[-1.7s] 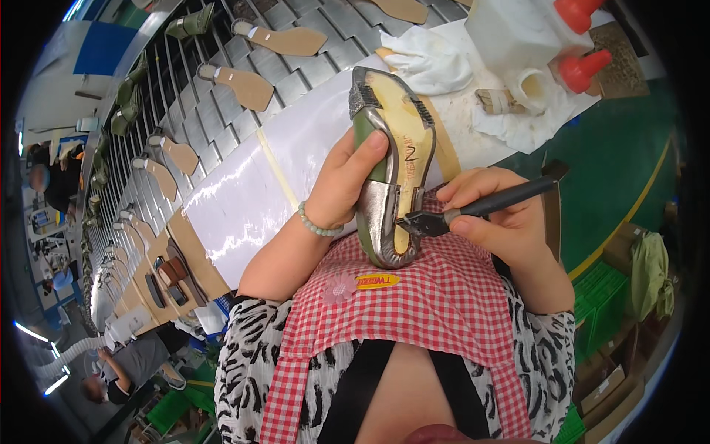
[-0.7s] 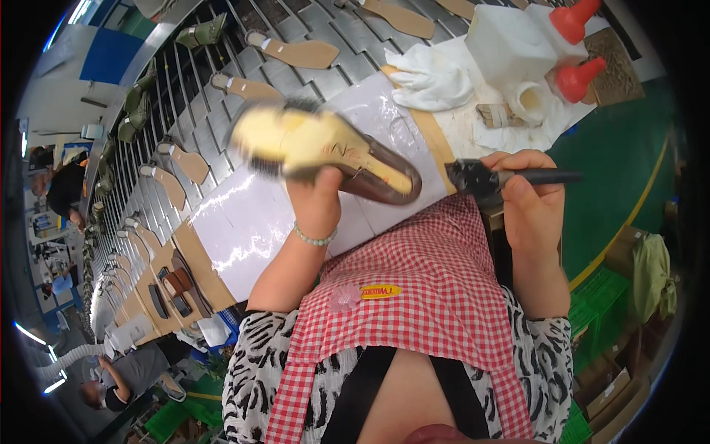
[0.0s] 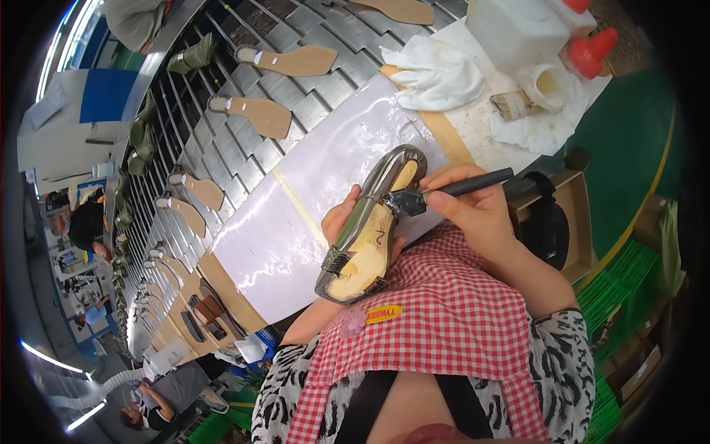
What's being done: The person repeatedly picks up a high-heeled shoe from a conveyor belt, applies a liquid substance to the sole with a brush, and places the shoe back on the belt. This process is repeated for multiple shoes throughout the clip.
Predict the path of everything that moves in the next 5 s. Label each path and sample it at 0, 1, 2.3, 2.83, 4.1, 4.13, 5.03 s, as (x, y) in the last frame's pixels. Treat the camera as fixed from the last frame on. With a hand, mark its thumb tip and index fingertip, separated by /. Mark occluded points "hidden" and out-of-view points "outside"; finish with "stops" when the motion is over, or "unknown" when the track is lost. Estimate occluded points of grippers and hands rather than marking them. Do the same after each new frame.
black-handled brush: (449, 190) (504, 183) (488, 125) (571, 150) (609, 136) (608, 135) (446, 315)
green high-heeled shoe: (371, 225) (320, 179) outside stops
green high-heeled shoe: (192, 55) (192, 55) (177, 51) (159, 126) (251, 245) (253, 243) (375, 265)
left hand: (400, 239)/(351, 201) (305, 197)/(307, 166) (195, 40)/(199, 42) (141, 138)/(146, 126) (276, 252)/(263, 190) (288, 250)/(266, 188) (403, 257)/(350, 234)
right hand: (432, 200)/(430, 185) (482, 196)/(486, 173) (477, 137)/(483, 117) (561, 159)/(571, 139) (612, 135)/(604, 121) (611, 133)/(602, 122) (421, 328)/(423, 308)

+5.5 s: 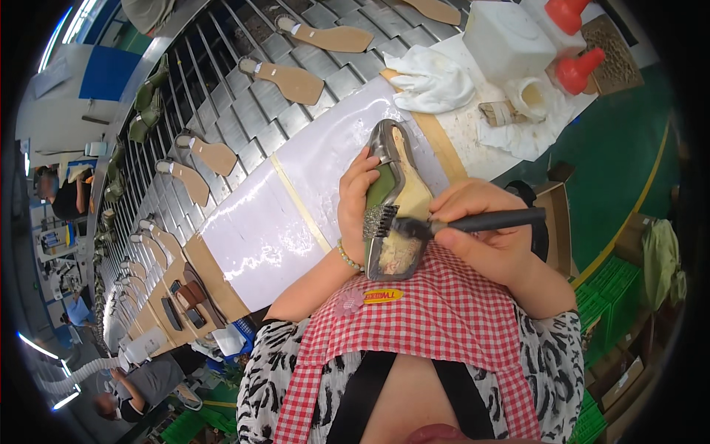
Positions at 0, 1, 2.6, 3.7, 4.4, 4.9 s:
black-handled brush: (468, 223) (465, 209) (581, 123) (554, 108) (466, 225) (466, 234)
green high-heeled shoe: (394, 201) (391, 199) (392, 199) (354, 186) (397, 200) (401, 205)
left hand: (408, 199)/(374, 172) (372, 256)/(409, 190) (351, 214)/(402, 190) (297, 179)/(377, 157) (355, 164)/(412, 170) (374, 171)/(417, 178)
right hand: (440, 239)/(445, 223) (431, 217)/(440, 196) (567, 122)/(574, 118) (568, 110)/(560, 116) (446, 246)/(450, 220) (438, 248)/(445, 233)

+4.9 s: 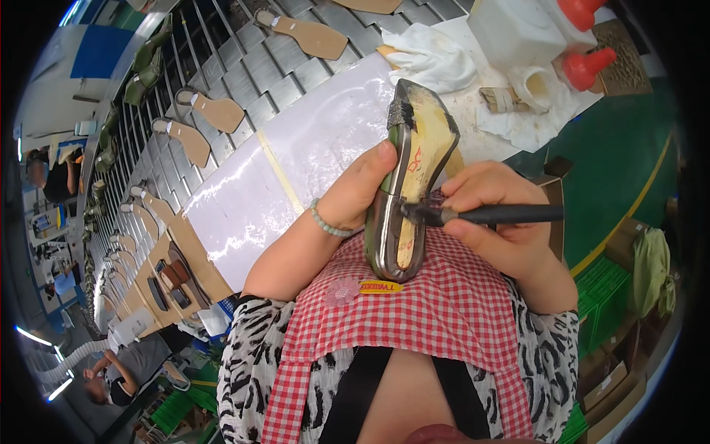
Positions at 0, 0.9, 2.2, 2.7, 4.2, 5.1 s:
black-handled brush: (483, 214) (472, 250) (458, 166) (453, 192) (501, 82) (539, 178)
green high-heeled shoe: (409, 178) (409, 186) (358, 212) (356, 211) outside outside
left hand: (383, 137)/(427, 151) (385, 148)/(424, 159) (380, 205)/(340, 188) (374, 204)/(342, 193) outside (282, 124)/(280, 143)
right hand: (451, 226)/(460, 210) (440, 264)/(453, 250) (438, 170)/(438, 161) (428, 200)/(434, 188) (504, 86)/(497, 84) (547, 178)/(538, 164)

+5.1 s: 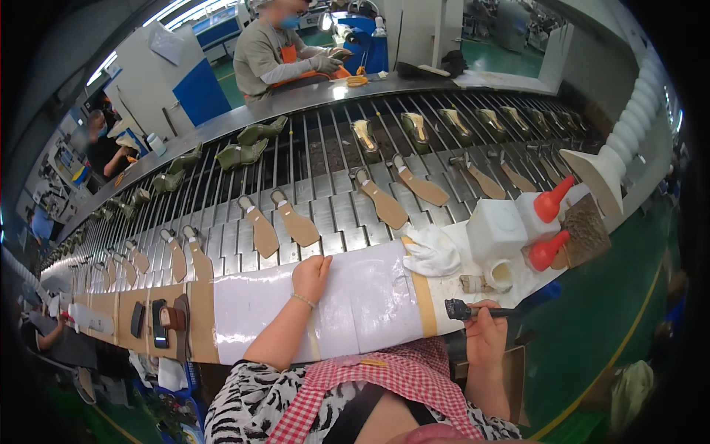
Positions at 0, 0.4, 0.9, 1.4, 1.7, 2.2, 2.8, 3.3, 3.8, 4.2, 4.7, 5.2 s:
black-handled brush: (479, 311) (492, 333) (486, 315) (478, 297) (524, 287) (513, 273) (521, 280) (516, 283) (442, 311) (407, 323) (404, 341) (431, 300)
green high-heeled shoe: hidden hidden (309, 164) (315, 156) (302, 169) (307, 299) (326, 258) (344, 288) (361, 304) (363, 306) (364, 308) (342, 274)
left hand: (329, 258)/(320, 270) (320, 257)/(322, 250) (329, 259)/(324, 250) (330, 179)/(316, 160) (269, 152)/(277, 148) (304, 296)/(306, 281) (322, 269)/(317, 252) (351, 311)/(347, 262) (376, 326)/(357, 285) (376, 334)/(359, 291) (373, 334)/(360, 293) (347, 311)/(351, 283)
right hand: (484, 310)/(479, 303) (497, 332)/(492, 326) (486, 314)/(488, 307) (486, 296)/(487, 291) (521, 289)/(528, 285) (506, 280)/(513, 275) (516, 282)/(519, 275) (526, 282)/(517, 289) (437, 321)/(441, 306) (389, 329)/(395, 317) (387, 342)/(395, 331) (435, 300)/(431, 292)

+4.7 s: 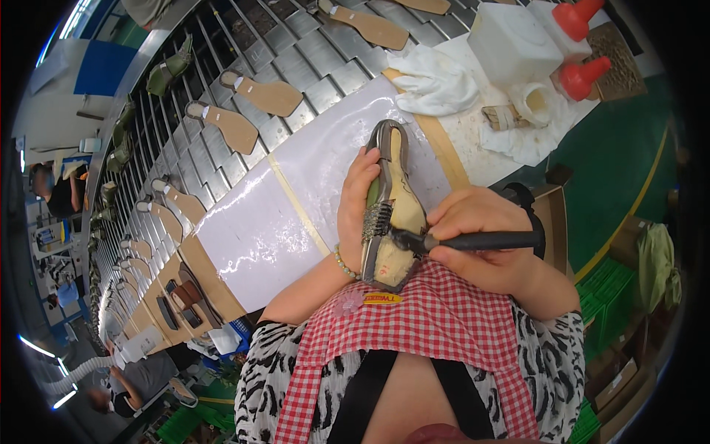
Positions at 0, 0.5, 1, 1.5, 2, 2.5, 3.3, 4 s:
black-handled brush: (466, 241) (499, 171) (474, 185) (477, 217) (486, 215) (586, 123) (573, 122) (531, 204)
green high-heeled shoe: (392, 208) (332, 168) (394, 211) (402, 211) (411, 217) (406, 201) (356, 192) (384, 200)
left hand: (408, 211)/(373, 165) (364, 200)/(353, 153) (400, 243)/(412, 195) (404, 247)/(416, 207) (405, 255)/(423, 207) (386, 216)/(392, 181) (313, 185)/(347, 167) (351, 152)/(387, 151)
right hand: (440, 246)/(449, 228) (510, 174)/(494, 154) (440, 194)/(453, 170) (442, 224)/(458, 205) (457, 225)/(466, 206) (570, 123)/(576, 115) (579, 120)/(572, 115) (540, 214)/(530, 191)

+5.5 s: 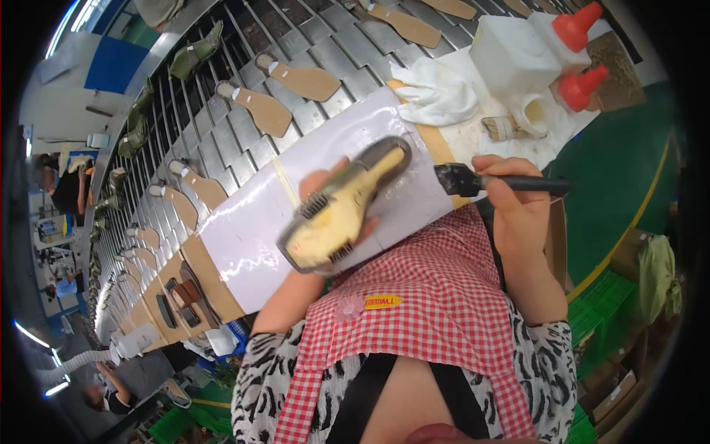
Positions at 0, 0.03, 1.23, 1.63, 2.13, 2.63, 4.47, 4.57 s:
black-handled brush: (501, 182) (497, 182) (457, 195) (541, 197) (521, 133) (490, 99) (583, 137) (580, 139)
green high-heeled shoe: (345, 206) (346, 210) (353, 221) (269, 74) outside outside stops
green high-heeled shoe: (195, 53) (195, 53) (195, 53) (195, 53) (195, 53) (201, 42) (301, 184) (311, 193)
left hand: (378, 219)/(346, 164) (381, 222)/(348, 168) (383, 238)/(352, 191) (239, 67)/(247, 49) outside (209, 48)/(198, 30) (348, 191)/(313, 154) (359, 198)/(324, 157)
right hand: (489, 185)/(492, 166) (479, 186)/(483, 167) (439, 210)/(443, 194) (517, 208)/(525, 186) (511, 144)/(514, 129) (484, 105)/(489, 96) (582, 136)/(580, 130) (585, 138)/(578, 132)

